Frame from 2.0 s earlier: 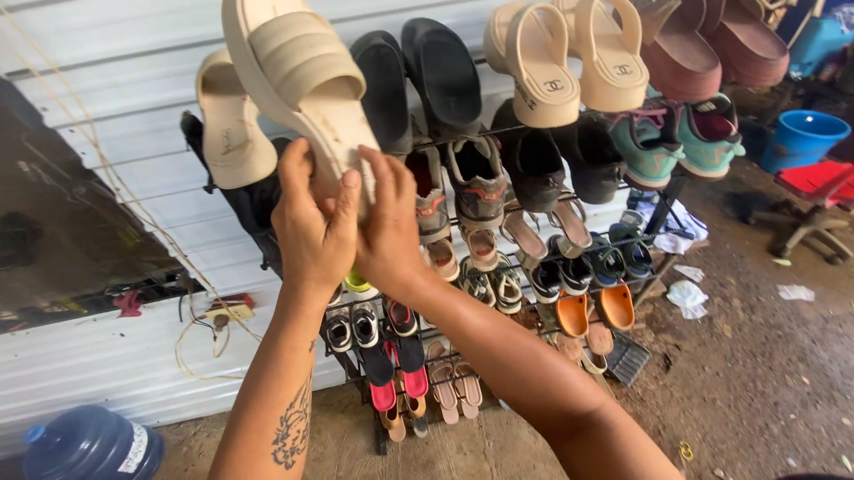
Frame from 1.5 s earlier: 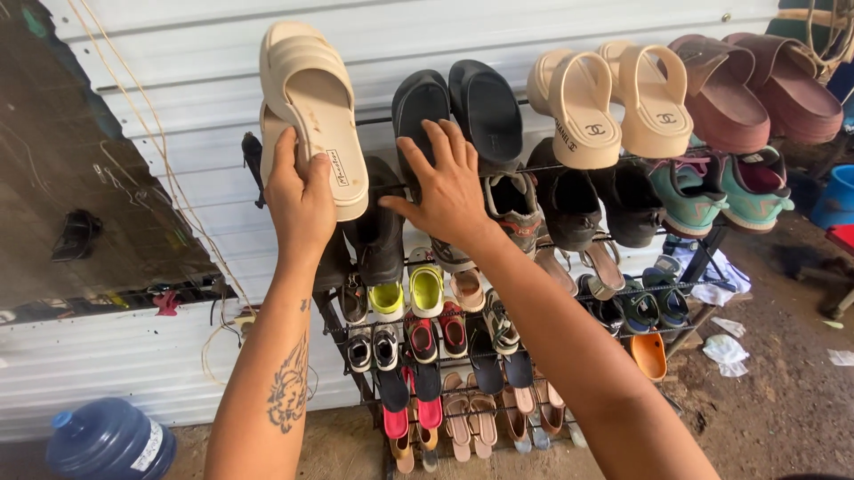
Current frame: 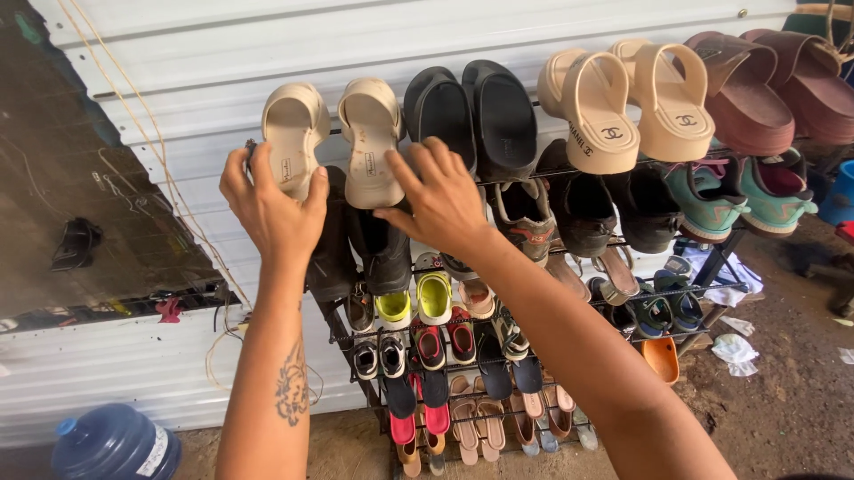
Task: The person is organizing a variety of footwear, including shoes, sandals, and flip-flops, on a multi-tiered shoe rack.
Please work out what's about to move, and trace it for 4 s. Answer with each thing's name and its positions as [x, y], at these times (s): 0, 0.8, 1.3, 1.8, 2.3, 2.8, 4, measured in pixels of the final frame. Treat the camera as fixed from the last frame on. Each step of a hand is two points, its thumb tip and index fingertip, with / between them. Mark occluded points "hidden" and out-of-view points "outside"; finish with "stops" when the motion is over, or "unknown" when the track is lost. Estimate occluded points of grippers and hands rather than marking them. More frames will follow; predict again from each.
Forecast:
black slide sandal: [439, 115] [439, 115] [439, 115] [450, 113] [472, 135] [472, 135] hidden
black slide sandal: [502, 117] [502, 117] [507, 110] [514, 106] [564, 141] [564, 141] hidden
left hand: [313, 171]/[278, 152] [317, 188]/[270, 157] [435, 183]/[412, 151] [468, 183]/[447, 144] [465, 259]/[449, 240] [521, 330]/[519, 324] [593, 283]/[550, 264]
right hand: [379, 213]/[395, 147] [337, 208]/[348, 149] [490, 160]/[521, 118] [492, 164]/[521, 130] [668, 248]/[683, 230] [662, 332]/[662, 329] [610, 276]/[621, 276]

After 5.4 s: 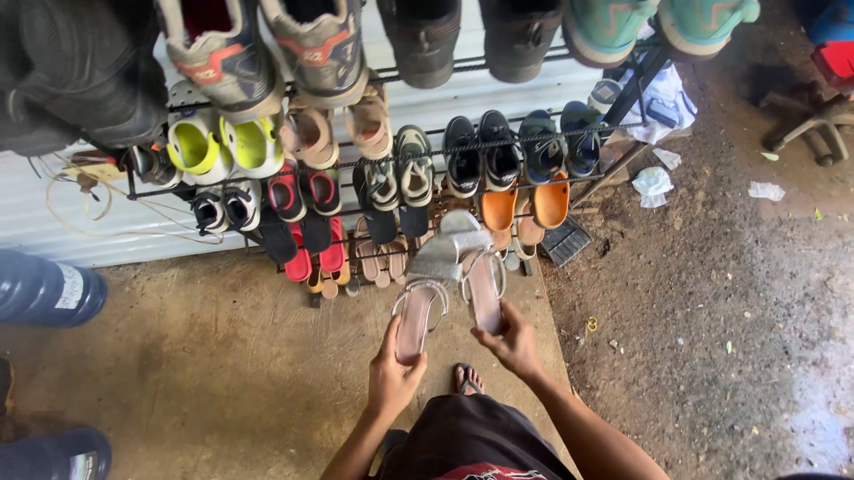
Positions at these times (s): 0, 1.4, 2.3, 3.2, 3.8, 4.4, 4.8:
silver strappy sandal with pink insole: [422, 296] [328, 241] [336, 240] [339, 236] [337, 236] [334, 236] [349, 237]
silver strappy sandal with pink insole: [479, 271] [368, 246] [373, 245] [372, 236] [372, 236] [368, 235] [381, 238]
left hand: [423, 348]/[395, 314] [354, 264]/[334, 252] [354, 244]/[335, 232] [357, 246]/[337, 230] [353, 249]/[334, 230] [354, 250]/[328, 231] [357, 263]/[340, 254]
right hand: [476, 328]/[490, 302] [372, 264]/[392, 252] [375, 250]/[392, 237] [372, 242]/[390, 226] [374, 246]/[386, 229] [367, 246]/[384, 224] [391, 240]/[397, 231]

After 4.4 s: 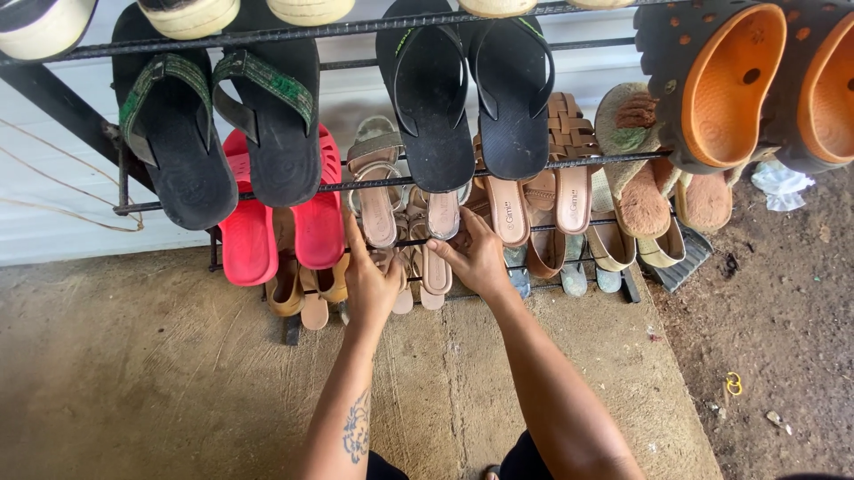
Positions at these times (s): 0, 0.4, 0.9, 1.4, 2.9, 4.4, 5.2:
silver strappy sandal with pink insole: [376, 187] [414, 207] stops
silver strappy sandal with pink insole: [443, 208] [487, 231] stops
left hand: [396, 256]/[349, 214] [407, 279]/[372, 258] [504, 299]/[502, 309] unknown
right hand: [426, 246]/[458, 207] [481, 231]/[487, 217] [576, 254]/[567, 251] unknown

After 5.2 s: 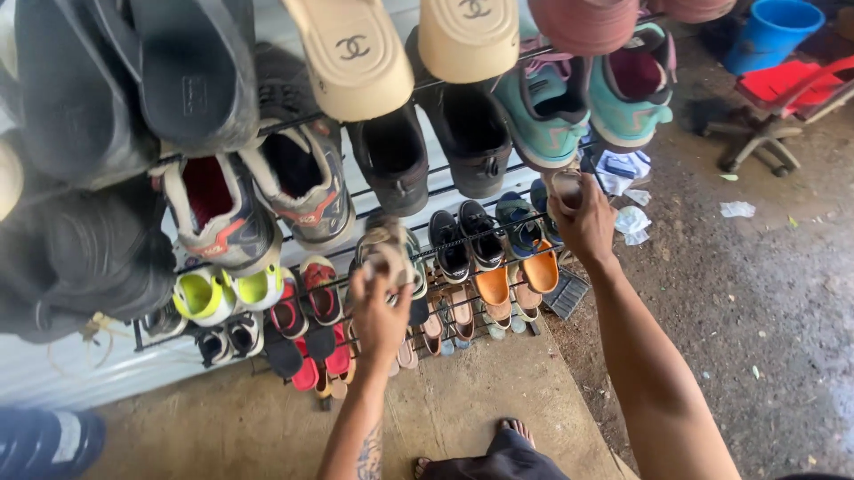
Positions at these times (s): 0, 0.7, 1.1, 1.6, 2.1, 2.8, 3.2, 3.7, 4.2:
small beige-pink toddler shoe: [383, 253] [528, 208] [527, 207] [526, 208] [527, 207] [527, 208] [527, 220] stops
small beige-pink toddler shoe: [566, 188] [588, 180] [585, 183] stops
left hand: [410, 285]/[387, 270] [544, 233]/[520, 227] [542, 225]/[523, 221] [540, 225]/[515, 202] [540, 228]/[516, 203] [539, 229]/[511, 199] [532, 244]/[502, 216] [524, 253]/[495, 229] [524, 254]/[497, 232]
right hand: [549, 199]/[576, 174] [567, 195]/[591, 166] [563, 198]/[583, 170] [561, 196]/[579, 171] [563, 196]/[583, 169] [559, 199]/[581, 177] [555, 204]/[581, 168] [557, 202]/[586, 166] [558, 203]/[590, 165]

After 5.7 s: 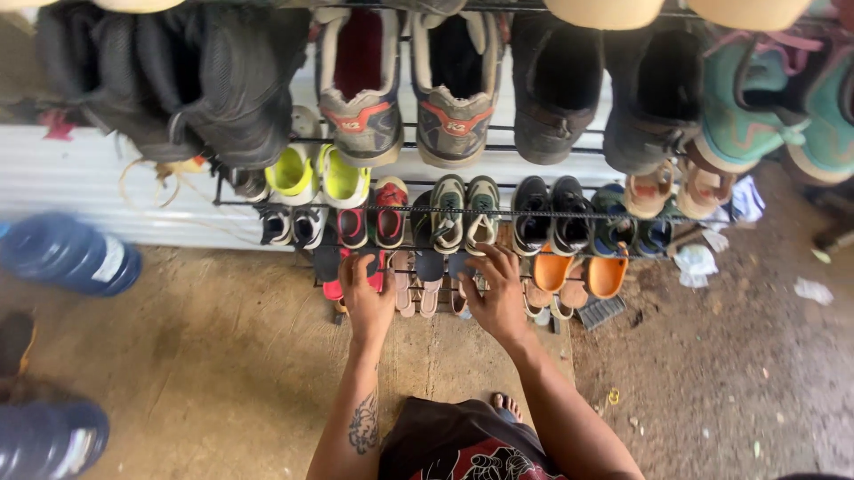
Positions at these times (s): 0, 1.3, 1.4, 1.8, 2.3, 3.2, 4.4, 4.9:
small beige-pink toddler shoe: [649, 189] [649, 189] [649, 189] [649, 189] [640, 171] [512, 177] stops
small beige-pink toddler shoe: [703, 189] [703, 189] [703, 189] [703, 189] [703, 189] [703, 189] [703, 189] [709, 159]
left hand: [390, 273]/[370, 257] [455, 255]/[431, 218] [454, 254]/[431, 219] [468, 250]/[450, 222] [533, 233]/[521, 212] [497, 179]/[489, 166] [497, 164]/[485, 155] [504, 162]/[486, 156]
right hand: [465, 273]/[470, 262] [582, 256]/[596, 244] [587, 252]/[599, 242] [616, 240]/[625, 233] [621, 192]/[660, 166] [507, 186]/[524, 175] [502, 190]/[521, 165] [664, 168]/[741, 154]

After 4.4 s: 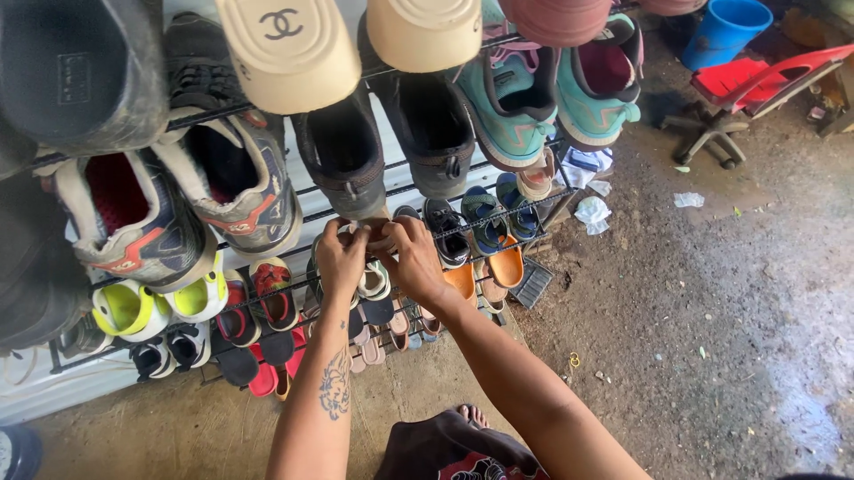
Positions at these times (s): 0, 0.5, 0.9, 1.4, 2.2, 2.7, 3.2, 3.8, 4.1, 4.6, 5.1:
small beige-pink toddler shoe: [375, 233] [383, 234] [387, 232] [390, 229] [397, 221] [398, 207] stops
small beige-pink toddler shoe: [535, 175] [547, 174] [543, 171] [444, 204] [433, 198] stops
green and navy child's sandal: [484, 220] [484, 220] [484, 220] [484, 220] [484, 220] [484, 220] [484, 220] [520, 214] [560, 230] [575, 181] [539, 164]
left hand: [365, 228]/[352, 221] [372, 223]/[355, 221] [374, 226]/[359, 217] [378, 222]/[361, 216] [388, 213]/[370, 206] [384, 202]/[369, 203] [404, 222]/[382, 213] [461, 233]/[440, 219] [507, 240]/[498, 224] [518, 229]/[512, 197] [514, 221]/[496, 180]
right hand: [377, 254]/[386, 225] [518, 185]/[572, 160] [521, 177]/[550, 155] [430, 215]/[457, 193] [419, 213]/[451, 186] [494, 230]/[513, 216] [499, 241]/[511, 219] [520, 249]/[525, 243] [568, 279]/[571, 269] [558, 214]/[567, 205] [523, 180]/[533, 172]

